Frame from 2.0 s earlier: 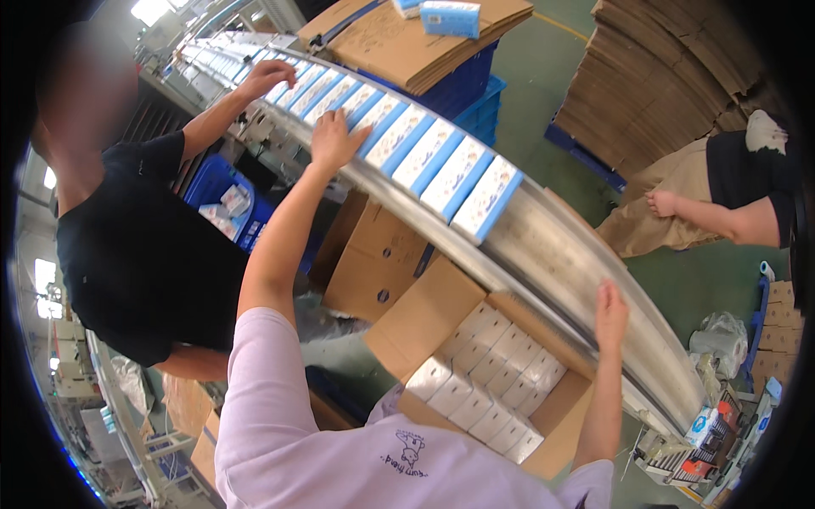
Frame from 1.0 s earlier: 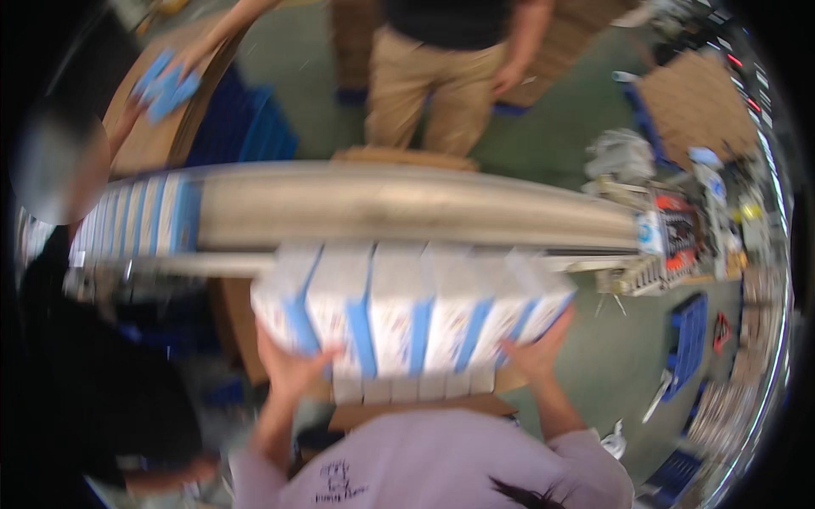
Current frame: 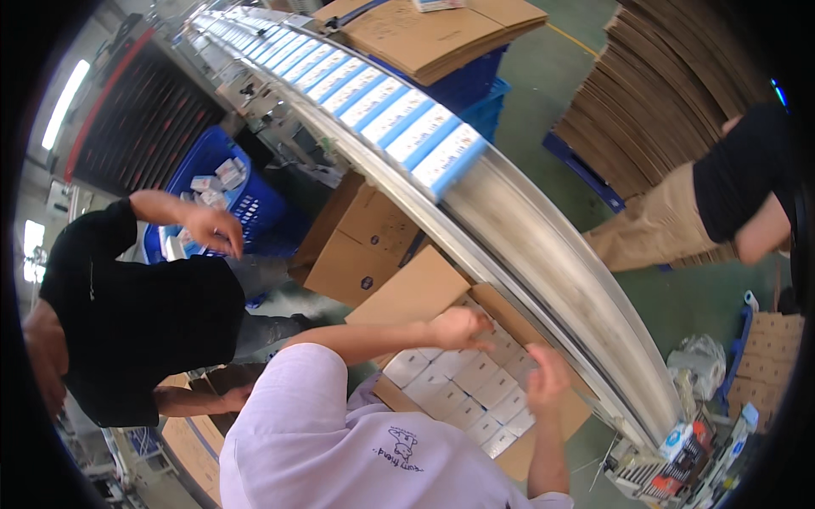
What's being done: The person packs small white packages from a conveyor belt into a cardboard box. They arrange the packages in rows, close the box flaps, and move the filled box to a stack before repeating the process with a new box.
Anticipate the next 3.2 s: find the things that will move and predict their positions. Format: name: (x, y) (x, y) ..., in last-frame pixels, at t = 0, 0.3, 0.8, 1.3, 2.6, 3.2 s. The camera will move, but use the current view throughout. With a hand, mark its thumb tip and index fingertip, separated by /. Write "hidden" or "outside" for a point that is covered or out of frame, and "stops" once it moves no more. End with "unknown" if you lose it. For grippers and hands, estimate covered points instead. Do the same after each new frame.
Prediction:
blue-white tissue pack: hidden hidden (334, 79) (303, 66) (424, 267) hidden
row of blue-white tissue packs: hidden hidden hidden (387, 116) (387, 116) (515, 202)
left hand: (491, 349)/(487, 330) (365, 126)/(364, 114) (313, 106)/(318, 96) (271, 58)/(272, 59) (378, 280)/(405, 205) (454, 163)/(435, 125)
right hand: (529, 365)/(534, 347) (559, 278)/(561, 272) (555, 272)/(556, 272) (555, 257)/(555, 260) (625, 283)/(629, 263) (596, 275)/(605, 272)

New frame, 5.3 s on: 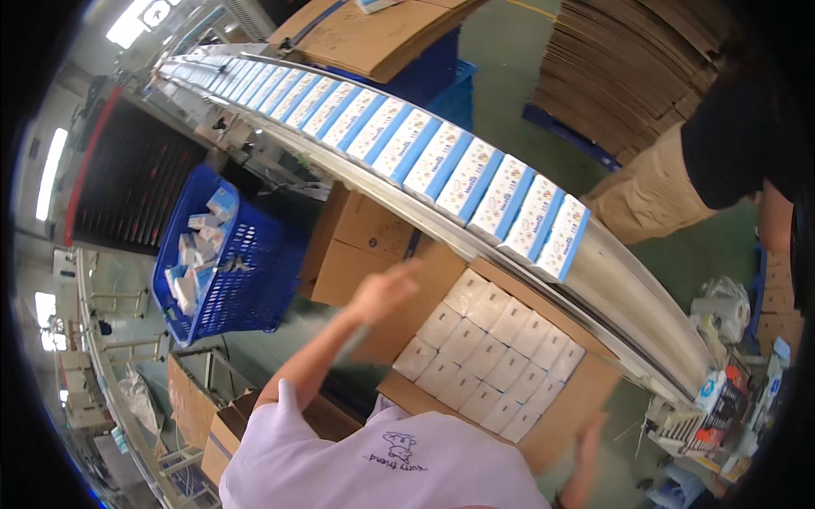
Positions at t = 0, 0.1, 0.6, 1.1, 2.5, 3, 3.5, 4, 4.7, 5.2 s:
brown cardboard box: (490, 356) (488, 355) (496, 363) (485, 366) (627, 475) (710, 408) (721, 408) (726, 413) hidden hidden
left hand: (412, 287)/(406, 260) (450, 312)/(451, 273) (501, 332)/(519, 318) (441, 326)/(443, 311) (674, 427)/(654, 422) (720, 406)/(716, 391) (729, 400)/(728, 394) (563, 477)/(558, 473) outside (355, 508)/(343, 505)
right hand: (602, 413)/(591, 402) (554, 409)/(564, 386) (507, 378)/(531, 359) (555, 386)/(553, 389) outside/(628, 505) (733, 400)/(726, 405) (731, 404)/(737, 398) (717, 407)/(723, 402) (656, 422)/(660, 418) (546, 412)/(547, 400)

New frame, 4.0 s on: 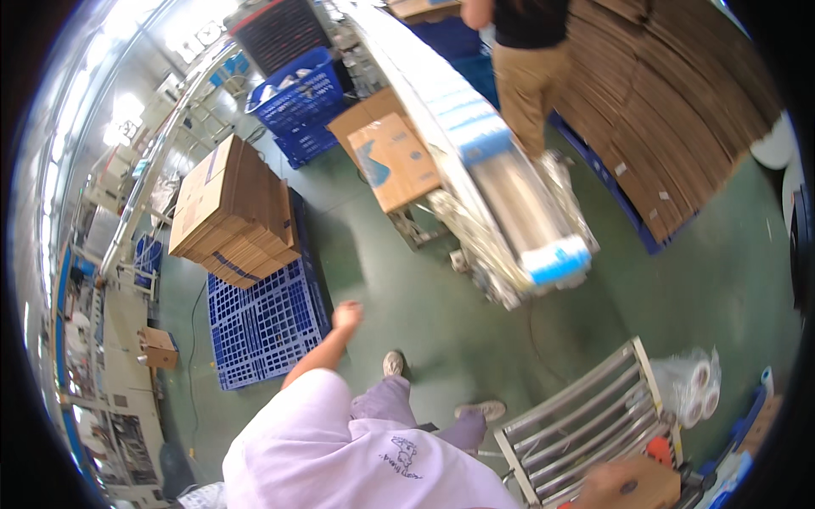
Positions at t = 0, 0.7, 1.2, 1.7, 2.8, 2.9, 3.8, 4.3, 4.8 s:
brown cardboard box: (201, 193) (198, 174) (218, 174) (270, 61) (359, 95) (361, 94) (376, 139) (379, 139) (371, 153)
left hand: (356, 307)/(357, 303) (246, 207)/(240, 201) (237, 211)/(236, 203) (253, 80)/(258, 77) (365, 97)/(383, 85) (365, 94)/(381, 83) (361, 75)/(372, 77) (383, 61)/(386, 55) (411, 47)/(412, 43)
right hand: (622, 459)/(635, 454) (511, 393)/(520, 395) (379, 185)/(388, 185) (276, 81)/(294, 76) (311, 96)/(326, 95) (320, 97)/(336, 94) (330, 80)/(346, 81) (417, 105)/(429, 103) (419, 54)/(444, 72)

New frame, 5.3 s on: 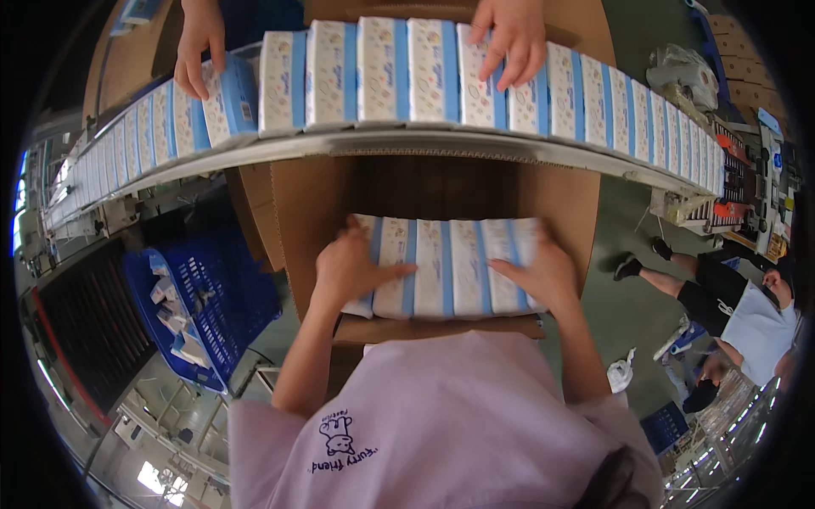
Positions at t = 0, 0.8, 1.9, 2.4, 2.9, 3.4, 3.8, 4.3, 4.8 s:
row of blue-white tissue packs: hidden (604, 108) (563, 92) (538, 227) (446, 218) (438, 217) (438, 217) hidden hidden
row of blue-white tissue packs: hidden hidden hidden hidden (370, 71) (370, 71) (429, 69) (453, 216) (442, 233)
left hand: (411, 267)/(357, 237) (483, 243)/(489, 232) (509, 72)/(448, 55) (436, 254)/(347, 184) (442, 226)/(420, 200) (430, 208)/(421, 164) (374, 56)/(301, 64) (409, 261)/(309, 182) (409, 204)/(368, 183)
right hand: (492, 265)/(537, 244) (653, 139)/(667, 141) (615, 99)/(632, 96) (587, 246)/(649, 200) (464, 221)/(486, 203) (521, 156)/(528, 147) (531, 78)/(560, 77) (587, 226)/(640, 207) (478, 226)/(493, 183)

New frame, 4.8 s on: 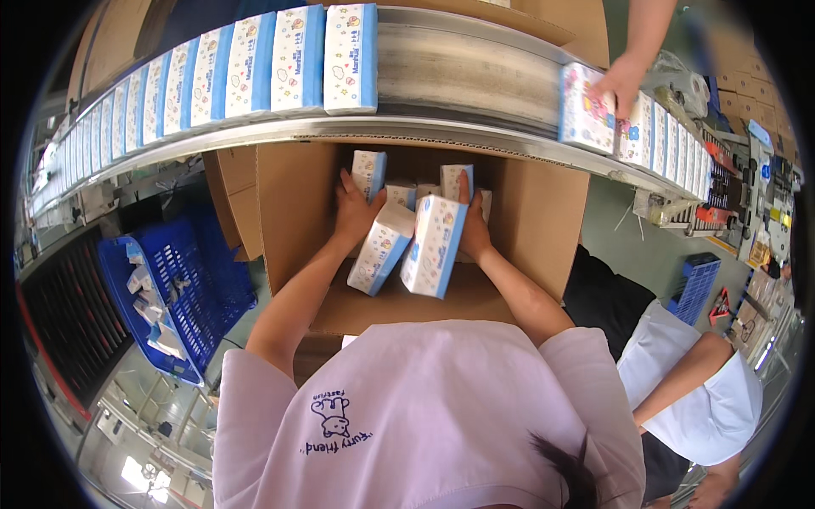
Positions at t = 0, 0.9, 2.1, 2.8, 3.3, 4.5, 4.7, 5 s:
row of blue-white tissue packs: (414, 223) (417, 219) (422, 187) (415, 185) (419, 180) (419, 170) stops
row of blue-white tissue packs: hidden (652, 139) (652, 139) (652, 139) (652, 139) (648, 145) (627, 140) (575, 107)
left hand: (382, 193)/(342, 170) (359, 239)/(313, 193) (357, 180)/(340, 150) (401, 225)/(402, 163) (395, 194)/(367, 158) (452, 211)/(462, 198) (534, 172)/(538, 146) (527, 83)/(477, 57)
right hand: (451, 217)/(468, 174) (439, 225)/(448, 187) (377, 223)/(365, 204) (447, 221)/(460, 165) (444, 222)/(465, 180) (684, 183)/(689, 180) (685, 157)/(686, 165) (634, 117)/(638, 120)

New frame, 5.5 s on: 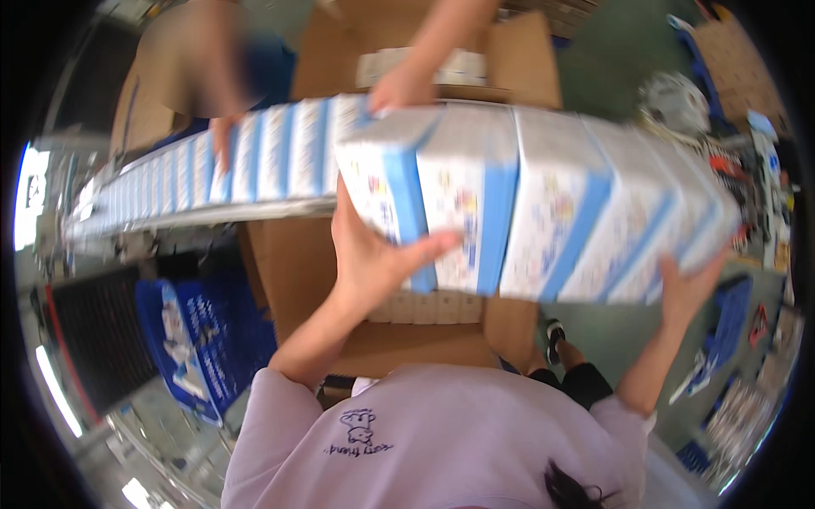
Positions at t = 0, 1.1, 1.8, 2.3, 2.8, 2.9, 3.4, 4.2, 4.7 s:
brown cardboard box: (407, 312) (407, 312) (407, 312) (407, 312) (407, 312) (407, 312) (407, 312) (411, 277) (396, 282)
row of blue-white tissue packs: (535, 210) (430, 315) (412, 316) stops
blue-white tissue pack: (721, 198) (721, 198) (676, 180) (365, 152) hidden hidden hidden hidden hidden
left hand: (451, 233)/(380, 161) (388, 303)/(368, 290) (382, 284)/(376, 265) (274, 272)/(266, 262) (176, 194)/(161, 196) (170, 174)/(157, 183) (172, 194)/(163, 187) (305, 270)/(294, 261) (169, 198)/(156, 197)
right hand: (653, 247)/(710, 220) (564, 232)/(563, 214) (672, 199)/(693, 194) (405, 157)/(432, 123) (305, 171)/(311, 147) (344, 173)/(346, 154) (347, 319)/(332, 308) outside/(226, 504) (448, 163)/(448, 153)

